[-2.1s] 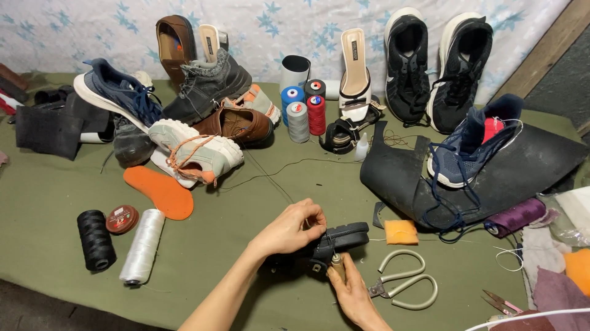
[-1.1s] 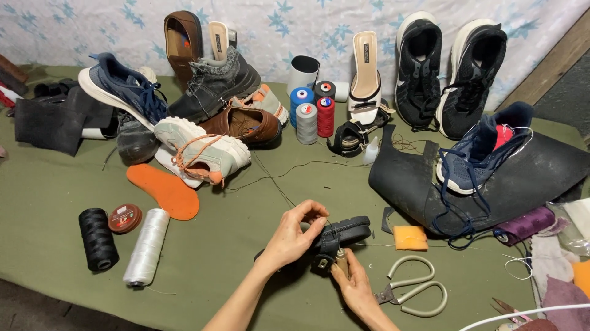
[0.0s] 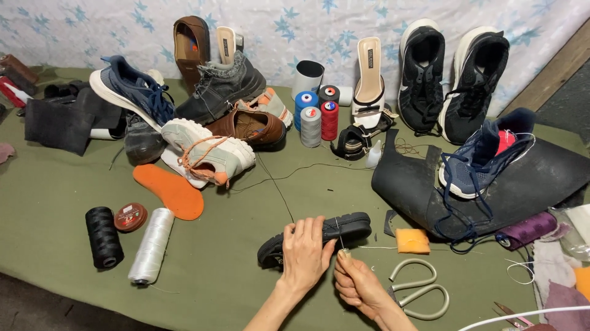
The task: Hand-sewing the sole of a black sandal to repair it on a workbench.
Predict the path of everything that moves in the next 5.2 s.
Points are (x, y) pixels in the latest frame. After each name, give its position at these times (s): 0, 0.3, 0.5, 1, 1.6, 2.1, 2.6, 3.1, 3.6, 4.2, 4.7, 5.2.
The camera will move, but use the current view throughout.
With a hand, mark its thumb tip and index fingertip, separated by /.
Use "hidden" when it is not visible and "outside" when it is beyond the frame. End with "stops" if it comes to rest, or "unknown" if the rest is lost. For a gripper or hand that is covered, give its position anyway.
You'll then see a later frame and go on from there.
black strapped sandal: (313, 240) (314, 237) (313, 235) (311, 227) (311, 228) (312, 227) (313, 228) (314, 229) (315, 228) (314, 227) (311, 243) (319, 252)
wooden-handled sewing awl: (345, 256) (344, 250) (346, 240) (336, 222) (334, 217) (335, 217) (333, 217) (336, 220) (335, 221) (338, 219) (347, 260) (349, 267)
left hand: (333, 239)/(322, 218) (334, 233)/(323, 215) (334, 224)/(322, 212) (322, 214)/(318, 204) (323, 210)/(319, 203) (325, 210)/(321, 203) (327, 210)/(321, 203) (326, 209)/(322, 204) (328, 209)/(323, 204) (328, 215)/(321, 203) (337, 261)/(335, 254) (310, 230)/(311, 223)
right hand: (338, 252)/(349, 274) (338, 244)/(348, 267) (342, 248)/(349, 257) (334, 226)/(339, 237) (330, 226)/(336, 233) (331, 222)/(340, 228) (329, 218)/(325, 229) (336, 229)/(342, 233) (334, 217)/(335, 237) (334, 229)/(345, 236) (344, 271)/(340, 268) (342, 281)/(343, 277)

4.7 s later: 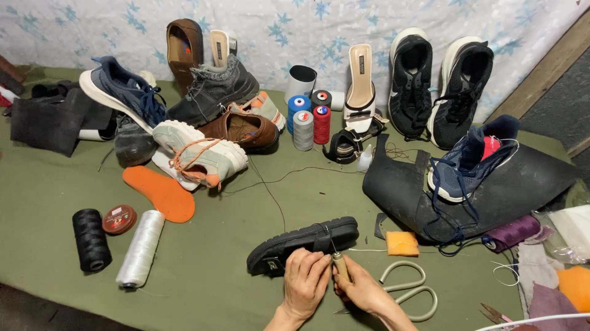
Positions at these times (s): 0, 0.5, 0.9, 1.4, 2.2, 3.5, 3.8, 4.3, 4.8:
black strapped sandal: (303, 246) (310, 254) (315, 257) (315, 258) (312, 251) (317, 252) stops
wooden-handled sewing awl: (339, 263) (341, 270) (341, 272) (341, 274) (346, 276) (348, 274) (348, 275) (350, 271) (350, 268)
strand of black thread: (275, 202) (280, 204) (286, 211) (290, 215) (277, 194) (287, 191) stops
left hand: (329, 264)/(327, 256) (302, 232)/(302, 225) (317, 230)/(297, 253) (320, 237)/(317, 245) (320, 232)/(322, 237) (335, 215)/(333, 210) (331, 211)/(330, 208) (326, 216)/(332, 216) (307, 222)/(322, 229)
right hand: (336, 273)/(332, 271) (334, 284)/(335, 280) (336, 287)/(339, 285) (337, 287)/(336, 287) (344, 293)/(343, 291) (344, 290)/(338, 289) (344, 291)/(340, 292) (346, 290)/(343, 292) (345, 288)/(343, 286)

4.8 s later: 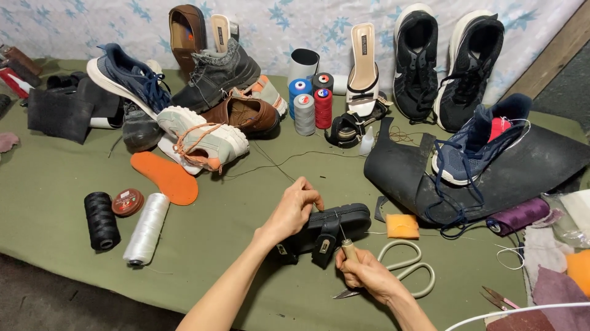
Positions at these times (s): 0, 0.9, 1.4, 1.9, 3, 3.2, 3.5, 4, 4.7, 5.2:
left hand: (305, 203)/(319, 210) (294, 197)/(307, 203) (308, 195)/(304, 183) (329, 198)/(316, 213) (327, 201)/(326, 202) (329, 197)/(327, 200) stops
right hand: (343, 269)/(341, 267) (340, 240)/(343, 206) stops

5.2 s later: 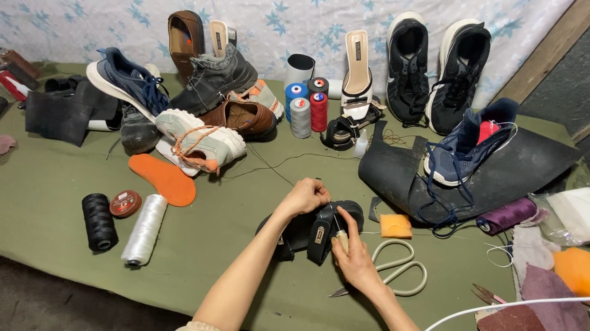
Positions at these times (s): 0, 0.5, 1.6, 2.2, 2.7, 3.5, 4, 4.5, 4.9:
wooden-handled sewing awl: (342, 239) (341, 238) (342, 239) (340, 238) (341, 238) (339, 238) (339, 238) (341, 236) (347, 255)
left hand: (326, 199)/(327, 201) (327, 197)/(327, 201) (324, 197)/(326, 201) (316, 197)/(327, 201) (315, 196)/(325, 201) (308, 196)/(321, 197) (311, 197)/(318, 202) (311, 198)/(318, 203) (313, 203)/(318, 209)
right hand: (336, 240)/(336, 209) (337, 242)/(341, 205) (339, 245)/(335, 202) (338, 244)/(337, 205) (336, 242)/(336, 205) (335, 242)/(335, 206) (336, 242)/(338, 206) (333, 233)/(335, 204) (337, 218)/(338, 200)

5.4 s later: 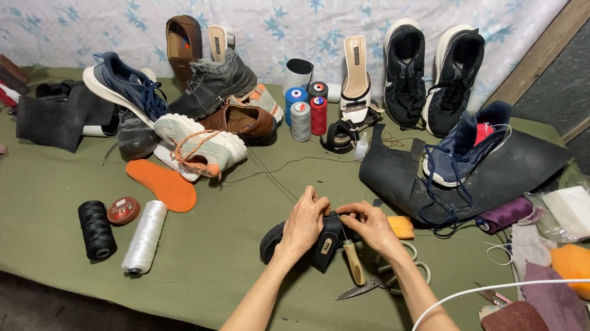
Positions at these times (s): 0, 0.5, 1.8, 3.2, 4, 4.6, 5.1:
wooden-handled sewing awl: (352, 257) (352, 257) (352, 257) (345, 245) (346, 251) stops
right hand: (343, 221)/(337, 211) (339, 218)/(338, 212) (344, 220)/(337, 211) (342, 246)/(336, 245) stops

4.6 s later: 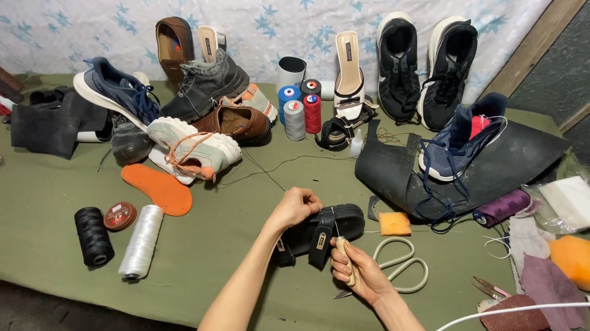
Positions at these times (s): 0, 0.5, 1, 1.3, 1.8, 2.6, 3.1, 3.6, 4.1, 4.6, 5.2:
left hand: (319, 207)/(320, 209) (319, 205)/(321, 207) (324, 207)/(323, 210) (322, 205)/(319, 209) (318, 208)/(318, 209) (313, 207)/(312, 210) (314, 187)/(315, 194) (322, 199)/(319, 202) (315, 215)/(314, 209) (311, 226)/(313, 210) (314, 224)/(314, 208)

